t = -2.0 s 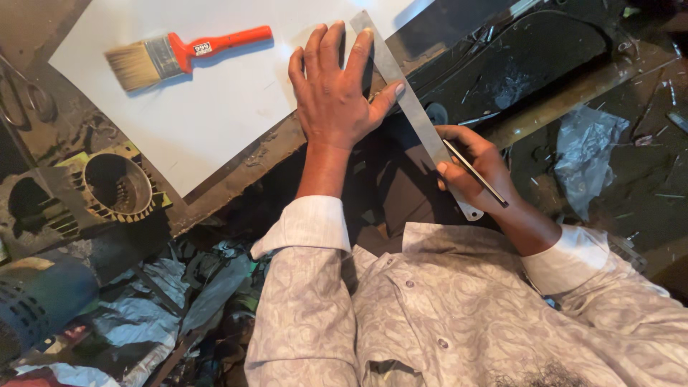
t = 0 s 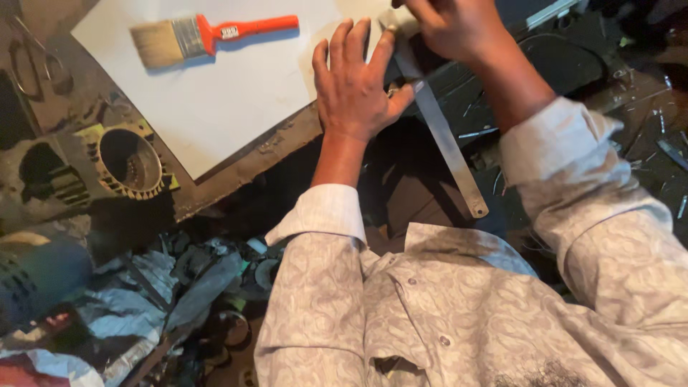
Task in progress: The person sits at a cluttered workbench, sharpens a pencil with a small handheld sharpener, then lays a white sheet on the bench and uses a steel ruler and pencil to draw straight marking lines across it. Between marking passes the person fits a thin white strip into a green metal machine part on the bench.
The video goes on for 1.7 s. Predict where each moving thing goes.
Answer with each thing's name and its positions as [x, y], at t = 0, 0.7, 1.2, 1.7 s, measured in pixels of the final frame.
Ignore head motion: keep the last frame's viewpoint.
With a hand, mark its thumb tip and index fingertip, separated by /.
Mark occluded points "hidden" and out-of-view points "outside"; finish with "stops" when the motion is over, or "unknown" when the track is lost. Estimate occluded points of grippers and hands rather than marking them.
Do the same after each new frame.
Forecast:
steel ruler: [434, 118] [448, 98] [477, 108] [455, 122]
black striped pencil: hidden [514, 155] [528, 175] [509, 181]
left hand: [412, 88]/[388, 36] [371, 84]/[333, 36] [217, 148]/[213, 148] [272, 133]/[250, 90]
right hand: [420, 3]/[416, 7] [479, 151]/[476, 127] [493, 169]/[494, 147] [481, 181]/[480, 158]

